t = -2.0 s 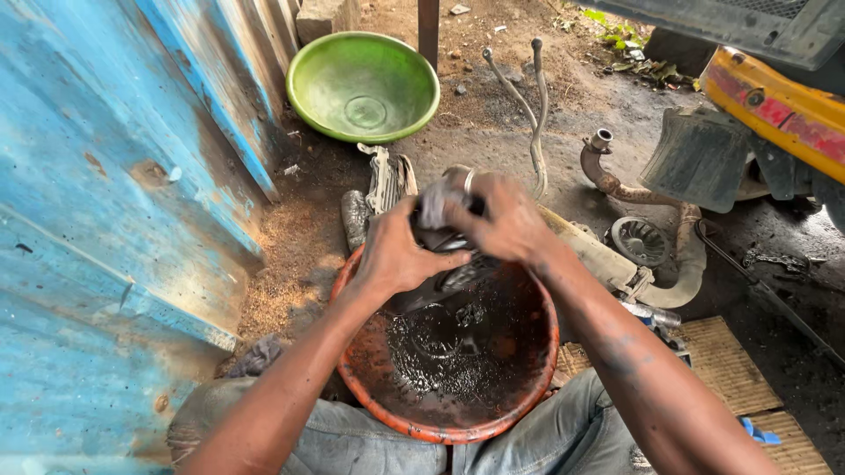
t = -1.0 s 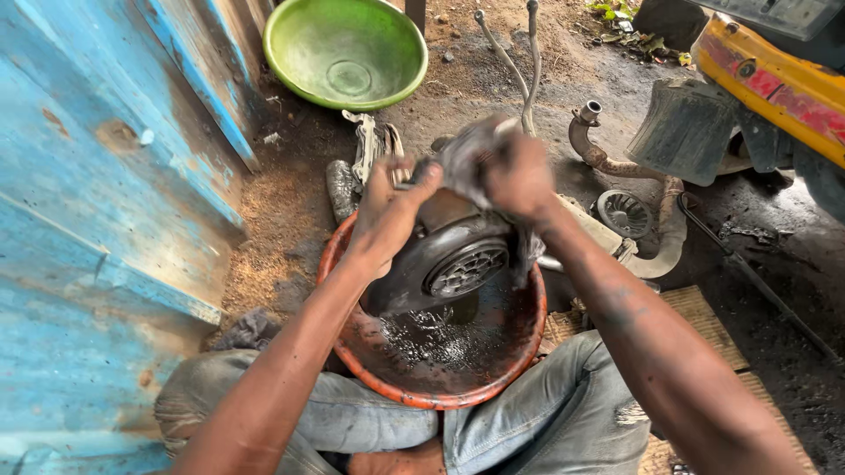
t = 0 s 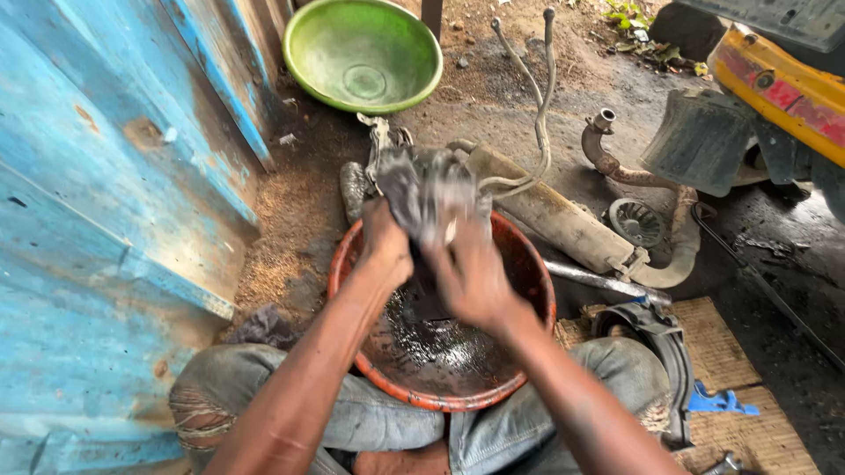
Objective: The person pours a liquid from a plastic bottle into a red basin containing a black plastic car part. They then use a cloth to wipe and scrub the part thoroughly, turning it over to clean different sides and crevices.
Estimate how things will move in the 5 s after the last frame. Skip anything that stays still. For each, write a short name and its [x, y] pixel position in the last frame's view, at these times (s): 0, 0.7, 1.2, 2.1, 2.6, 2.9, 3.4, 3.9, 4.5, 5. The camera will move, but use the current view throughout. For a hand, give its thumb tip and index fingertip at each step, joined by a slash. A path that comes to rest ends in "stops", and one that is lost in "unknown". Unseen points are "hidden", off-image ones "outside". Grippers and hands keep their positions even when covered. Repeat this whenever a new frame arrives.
black plastic fan cover: [425, 270] [445, 261] [449, 251] [444, 205] [433, 245] [441, 248] [429, 262] [437, 238] [446, 239] [482, 256]
grey wiping cloth: [425, 191] [428, 161] [437, 178] [463, 199] [457, 152] [483, 171] [422, 176] [476, 155] [544, 172] [456, 230]
left hand: [414, 187]/[430, 198] [397, 158]/[421, 158] [424, 175]/[444, 165] [418, 160]/[435, 202] [436, 189]/[440, 222] [442, 197]/[446, 219] [415, 173]/[428, 194] [413, 183]/[429, 200] [388, 159]/[407, 213] [466, 190]/[444, 220]
right hand: [437, 246]/[447, 209] [443, 195]/[450, 180] [444, 201]/[461, 175] [450, 146]/[451, 109] [464, 180]/[470, 161] [496, 172]/[501, 178] [455, 203]/[465, 175] [497, 176]/[494, 171] [557, 160]/[533, 169] [456, 171]/[481, 175]

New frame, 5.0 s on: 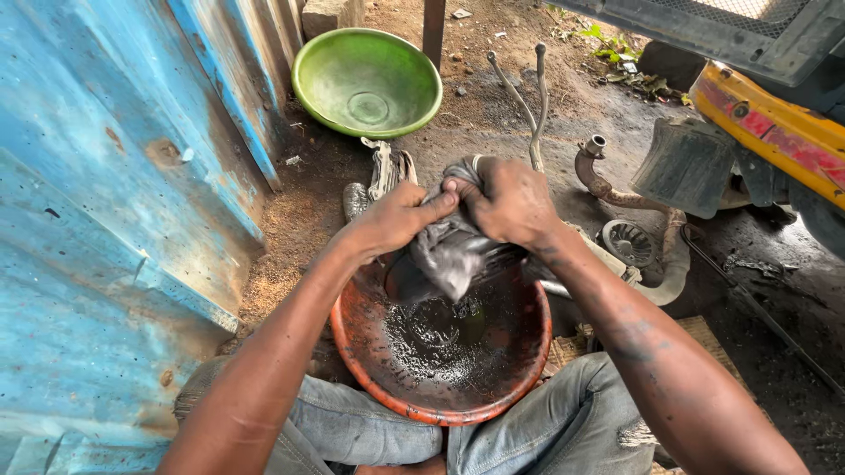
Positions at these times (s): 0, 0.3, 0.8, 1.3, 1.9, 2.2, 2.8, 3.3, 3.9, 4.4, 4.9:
black plastic fan cover: [475, 264] [466, 263] [458, 258] [463, 267] [457, 273] [421, 282] [400, 296] [449, 254] [471, 259] [439, 265] [420, 261]
grey wiping cloth: [452, 240] [433, 230] [414, 247] [420, 242] [406, 248] [400, 251] [395, 237] [438, 215] [477, 223] [463, 225] [449, 241]
left hand: [460, 203]/[441, 231] [433, 217]/[426, 211] [397, 251]/[395, 240] [401, 259]/[380, 255] [353, 195]/[399, 231] [352, 155]/[455, 182] [320, 150]/[390, 143] [370, 152]/[420, 160] [470, 263]/[438, 189] [481, 259]/[409, 181] [445, 207]/[425, 210]
right hand: [450, 186]/[474, 190] [446, 199]/[471, 200] [430, 188]/[458, 187] [440, 199]/[467, 201] [440, 198]/[472, 202] [402, 230]/[432, 224] [403, 239]/[404, 222] [445, 185]/[453, 183] [475, 220]/[468, 194] [455, 197]/[461, 171] [466, 193]/[472, 170]

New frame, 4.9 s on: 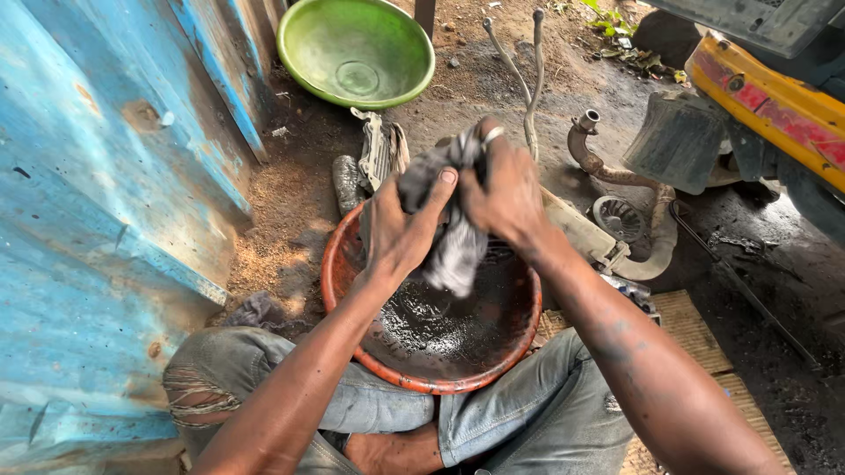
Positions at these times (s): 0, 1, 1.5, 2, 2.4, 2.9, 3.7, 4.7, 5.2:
black plastic fan cover: [422, 237] [414, 223] [421, 208] [425, 228] [433, 241] [417, 238] stops
grey wiping cloth: [453, 218] [460, 197] [482, 181] [473, 196] [447, 168] [481, 229] [476, 209] [498, 268] [502, 272]
left hand: [451, 181]/[429, 186] [423, 172]/[403, 203] [413, 139]/[384, 177] [401, 145]/[386, 191] [392, 160]/[388, 204] [378, 163]/[375, 195] [402, 183]/[394, 212] [371, 194]/[355, 196] [375, 191]/[375, 224]
right hand: [471, 169]/[478, 145] [470, 161]/[463, 148] [501, 165]/[481, 154] [483, 198]/[461, 169] [446, 187]/[464, 170] [476, 227]/[453, 195] [465, 190]/[463, 188] [498, 193]/[479, 175] [471, 174]/[449, 151]

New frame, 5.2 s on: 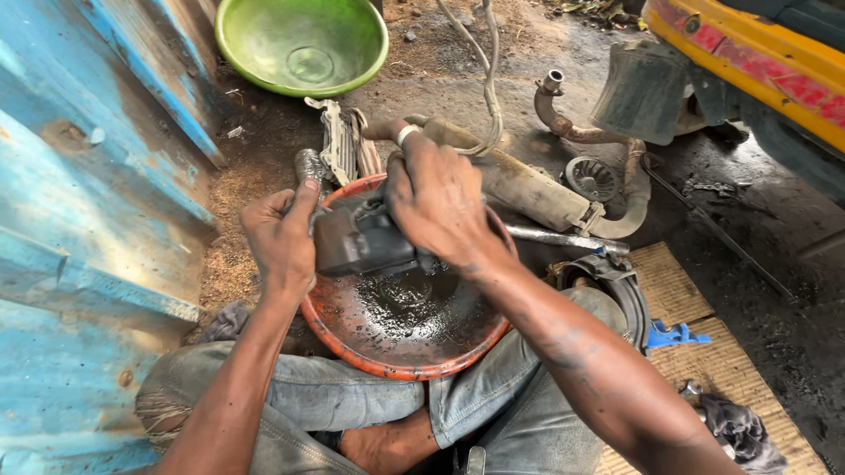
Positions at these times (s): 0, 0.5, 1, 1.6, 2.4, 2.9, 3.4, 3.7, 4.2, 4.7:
black plastic fan cover: [370, 235] [388, 247] [393, 226] [415, 190] [391, 220] [391, 247] [380, 253] [395, 254] [376, 248] [384, 251]
grey wiping cloth: [456, 256] [461, 259] hidden hidden [366, 215] [383, 240] [371, 274] [360, 276] [408, 254] [415, 282]
left hand: [313, 189]/[320, 224] [324, 214]/[318, 227] [338, 183]/[344, 194] [369, 196]/[302, 166] [299, 220]/[348, 187] [278, 220]/[335, 196] [272, 226]/[326, 200] [283, 222]/[335, 198] [276, 223]/[327, 194] [284, 216]/[324, 195]
right hand: [403, 159]/[378, 137] [438, 163]/[414, 161] [422, 119]/[401, 124] [479, 83]/[457, 132] [373, 182]/[336, 152] [393, 240]/[383, 201] [388, 256]/[380, 244] [380, 282]/[368, 263] [440, 263]/[434, 252] [438, 284]/[437, 264]

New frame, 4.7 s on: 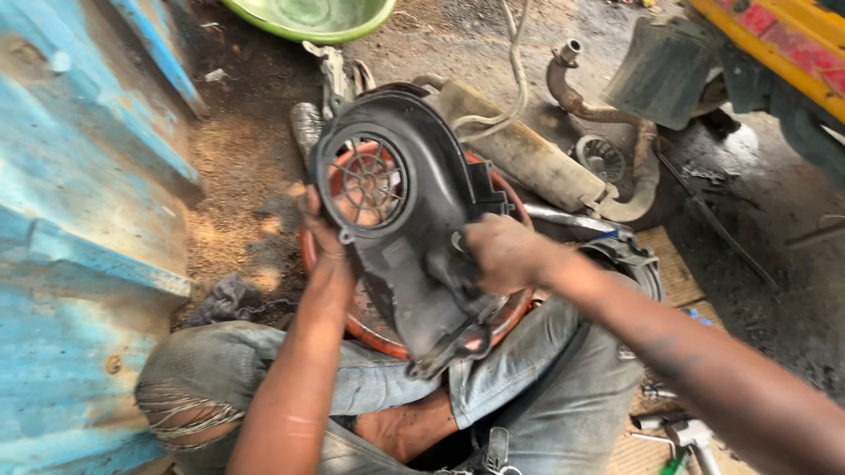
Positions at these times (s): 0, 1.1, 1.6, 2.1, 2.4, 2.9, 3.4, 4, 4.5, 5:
black plastic fan cover: [416, 227] [349, 190] [341, 183] [337, 186] [338, 187] [328, 178] [361, 208] [386, 223] [396, 233] [389, 240]
grey wiping cloth: [452, 264] [446, 235] [443, 207] [448, 213] [448, 207] [443, 203] [480, 112] [405, 128] [406, 139] [421, 203]
left hand: [305, 182]/[344, 159] [229, 188]/[255, 150] [223, 190]/[240, 154] [223, 192]/[242, 157] [224, 198]/[243, 155] [210, 202]/[233, 155] [242, 182]/[276, 159] [285, 183]/[312, 164] [298, 194]/[331, 170] [303, 195]/[330, 175]
right hand: [479, 266]/[476, 245] [455, 261]/[453, 237] [467, 220]/[458, 202] [465, 227]/[460, 208] [466, 219]/[466, 204] [463, 208]/[451, 197] [470, 147]/[470, 128] [418, 171]/[420, 161] [409, 180]/[413, 167] [435, 237]/[432, 234]

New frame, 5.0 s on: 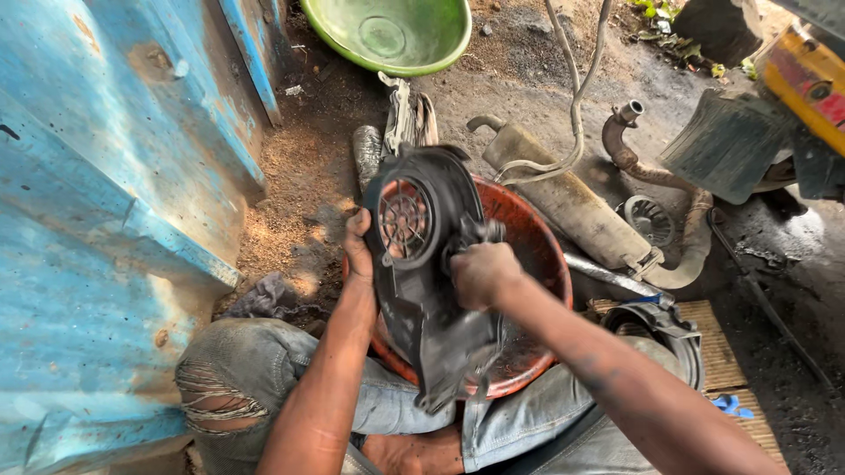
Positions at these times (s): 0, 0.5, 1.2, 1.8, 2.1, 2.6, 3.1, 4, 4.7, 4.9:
black plastic fan cover: [436, 270] [460, 286] [464, 284] [455, 291] [456, 288] [447, 277] [462, 290] [456, 280] [464, 296] [454, 283]
grey wiping cloth: [473, 240] [423, 189] [418, 184] [402, 210] [412, 180] [413, 217] [413, 225] [414, 283] [409, 257] [406, 298]
left hand: [365, 214]/[392, 199] [363, 219]/[384, 213] [365, 218]/[391, 207] [359, 227]/[385, 218] [370, 227]/[394, 219] [360, 223]/[383, 216] stops
right hand: [480, 276]/[477, 272] [422, 236]/[418, 219] [417, 234]/[420, 210] [435, 266]/[430, 257] [411, 238]/[425, 228] [433, 258]/[441, 243] [397, 218]/[399, 202] [377, 239]/[375, 222] [385, 226]/[396, 212] [375, 257]/[367, 236]

